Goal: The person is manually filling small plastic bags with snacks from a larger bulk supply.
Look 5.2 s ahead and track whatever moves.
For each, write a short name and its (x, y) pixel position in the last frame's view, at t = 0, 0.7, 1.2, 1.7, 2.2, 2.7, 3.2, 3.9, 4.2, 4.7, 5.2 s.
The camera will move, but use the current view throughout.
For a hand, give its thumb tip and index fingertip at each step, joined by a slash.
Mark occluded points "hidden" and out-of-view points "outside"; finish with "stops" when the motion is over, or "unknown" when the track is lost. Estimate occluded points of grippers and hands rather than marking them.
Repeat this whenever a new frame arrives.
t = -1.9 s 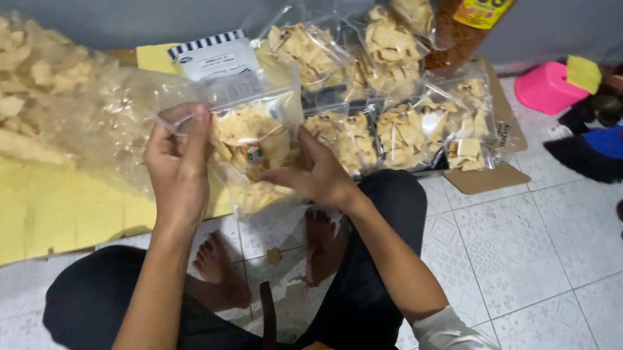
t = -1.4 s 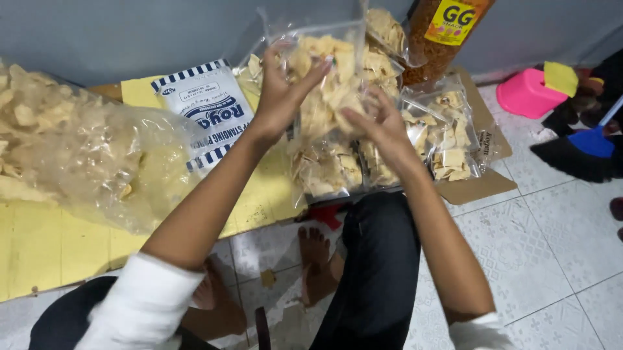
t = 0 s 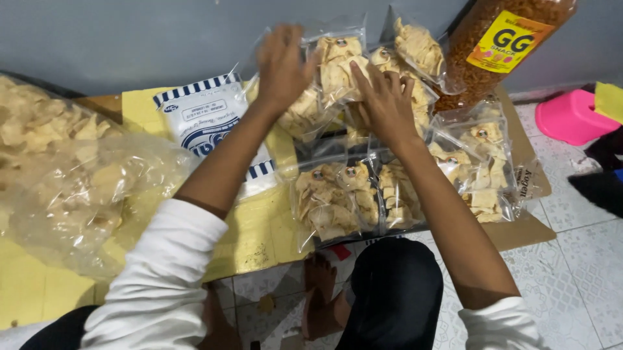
filled clear pouch of chips: (339, 70) (334, 74) (334, 74) (329, 92) stops
filled clear pouch of chips: (299, 105) (286, 94) (289, 94) (273, 108) stops
clear zip pouch with round sticker: hidden hidden hidden hidden hidden hidden hidden (253, 201) (228, 229) (242, 177) (185, 175)
left hand: (319, 49)/(305, 28) (252, 57)/(270, 45) (258, 63)/(273, 24) (250, 203)/(254, 193) (225, 202)/(223, 198) (207, 213)/(212, 212) (213, 205)/(216, 200) (221, 207)/(219, 200) (216, 213)/(231, 221) (204, 205)/(202, 179) (213, 209)/(191, 178)
right hand: (353, 105)/(353, 63) (353, 109)/(329, 79) (354, 123)/(324, 78) (280, 182)/(268, 169) (250, 231)/(233, 210) (243, 216)/(231, 191) (245, 212)/(220, 186) (257, 229)/(245, 220) (249, 240)/(238, 236) (287, 156)/(279, 147) (217, 216)/(209, 206)

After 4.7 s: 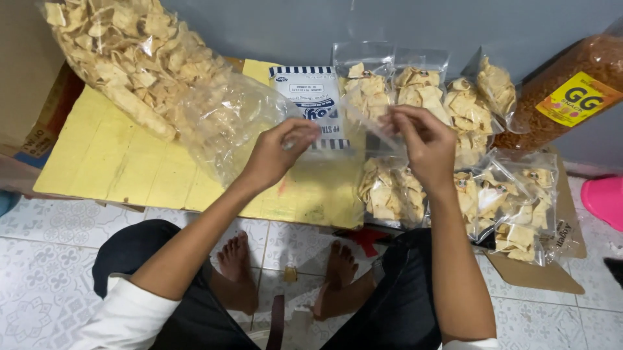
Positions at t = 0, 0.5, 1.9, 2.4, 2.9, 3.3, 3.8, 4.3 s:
clear zip pouch with round sticker: (352, 126) (315, 112) (319, 114) (304, 108) (306, 109) (314, 102) (309, 102) (305, 108)
left hand: (314, 141)/(318, 123) (324, 144)/(309, 120) (313, 162)/(306, 126) (302, 147)/(309, 157) (304, 148)/(305, 168) (312, 142)/(318, 149) (317, 151)/(316, 130) (295, 129)/(320, 118)
right hand: (394, 117)/(392, 109) (328, 148)/(326, 138) (315, 152)/(312, 138) (303, 158)/(302, 145) (301, 159)/(304, 142) (322, 148)/(319, 134) (316, 134)/(309, 116) (336, 135)/(321, 123)

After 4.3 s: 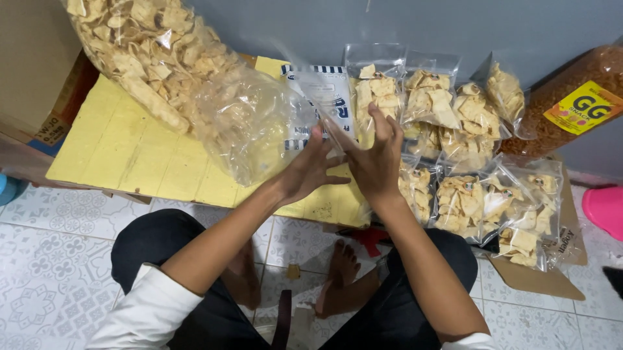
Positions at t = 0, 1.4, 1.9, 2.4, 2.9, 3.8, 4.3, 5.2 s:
clear zip pouch with round sticker: (319, 105) (283, 109) (330, 137) (235, 120) (111, 112) (105, 137) (120, 137) (159, 141)
left hand: (315, 124)/(333, 115) (364, 219)/(301, 112) (372, 250)/(327, 158) (336, 207)/(264, 116) (167, 163)/(154, 94) (108, 168)/(135, 118) (123, 165)/(150, 111) (182, 174)/(189, 119)
right hand: (347, 133)/(334, 120) (305, 195)/(315, 127) (309, 176)/(316, 131) (328, 216)/(302, 169) (300, 173)/(291, 166) (231, 122)/(234, 126) (235, 118)/(232, 122) (311, 161)/(310, 149)

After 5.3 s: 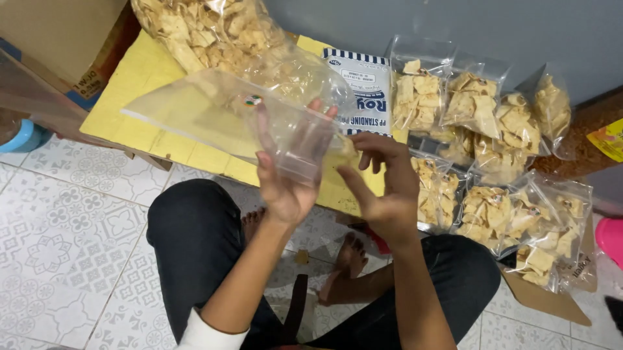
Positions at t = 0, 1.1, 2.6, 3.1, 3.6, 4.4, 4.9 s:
clear zip pouch with round sticker: (234, 119) (96, 135) (247, 123) (225, 126) (221, 127) (213, 130) (202, 127)
small chip piece: (347, 148) (66, 125) (225, 87) (209, 83) (198, 80) hidden hidden
long curved chip: hidden hidden (387, 195) (299, 173) (258, 137) (222, 129) (207, 127)
left hand: (262, 158)/(260, 100) (22, 187)/(115, 108) (253, 162)/(280, 111) (228, 173)/(260, 105) (243, 190)/(267, 107) (250, 199)/(289, 138) (215, 188)/(246, 98)
right hand: (339, 166)/(359, 145) (314, 129)/(303, 118) (455, 216)/(444, 210) (378, 184)/(354, 170) (328, 169)/(319, 149) (305, 156)/(307, 146) (305, 164)/(278, 151)

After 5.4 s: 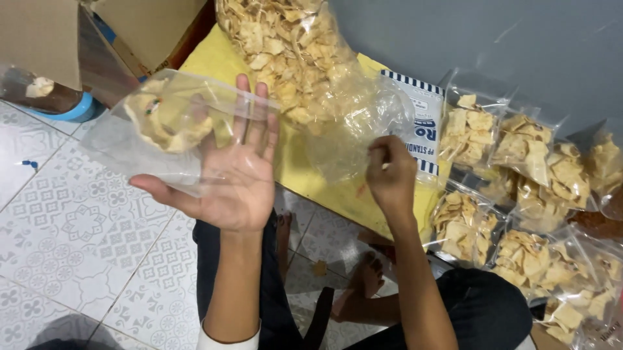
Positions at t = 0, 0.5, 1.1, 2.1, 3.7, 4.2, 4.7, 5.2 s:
clear zip pouch with round sticker: (175, 131) (175, 126) (179, 122) (322, 156) (194, 131) (203, 128) (207, 128) (230, 130)
long curved chip: (167, 136) (170, 130) (171, 129) (311, 153) (187, 139) (197, 136) (200, 137) (228, 139)
left hand: (142, 188)/(202, 85) (135, 178)/(197, 84) (142, 170)/(199, 100) (317, 191)/(391, 152) (149, 166)/(210, 96) (163, 157)/(223, 93) (167, 157)/(230, 98) (197, 151)/(264, 99)
right hand: (379, 150)/(369, 147) (336, 124)/(334, 103) (322, 92)/(320, 79) (409, 182)/(421, 179) (285, 108)/(281, 83) (278, 82)/(260, 63) (335, 90)/(322, 69) (359, 137)/(359, 131)

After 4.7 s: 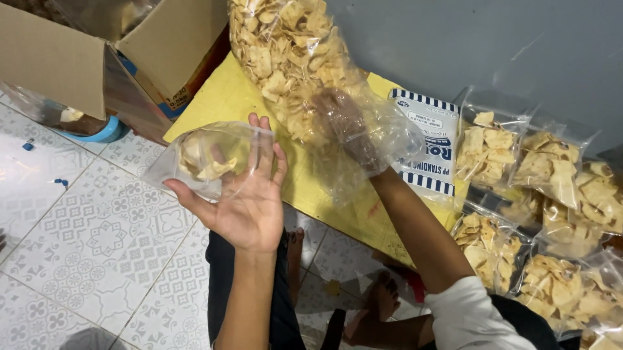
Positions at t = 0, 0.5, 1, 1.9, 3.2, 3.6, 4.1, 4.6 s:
clear zip pouch with round sticker: (209, 158) (232, 160) (253, 161) (297, 180) (305, 153) (316, 158) (319, 161) (329, 161)
long curved chip: (202, 168) (230, 169) (248, 174) (293, 192) (297, 159) (311, 159) (316, 161) (326, 162)
broad golden chip: hidden hidden hidden (395, 203) (376, 185) (391, 197) (404, 199) (389, 194)
left hand: (169, 190)/(233, 128) (198, 183)/(267, 128) (218, 182)/(283, 130) (315, 211)/(307, 166) (365, 184)/(354, 162) (359, 180)/(350, 155) (362, 185)/(364, 156) (366, 191)/(375, 160)
right hand: (341, 112)/(329, 91) (367, 157)/(367, 152) (380, 169)/(377, 156) (416, 239)/(428, 231) (409, 202)/(402, 208) (425, 210)/(415, 213) (427, 209)/(419, 216) (421, 197)/(423, 193)

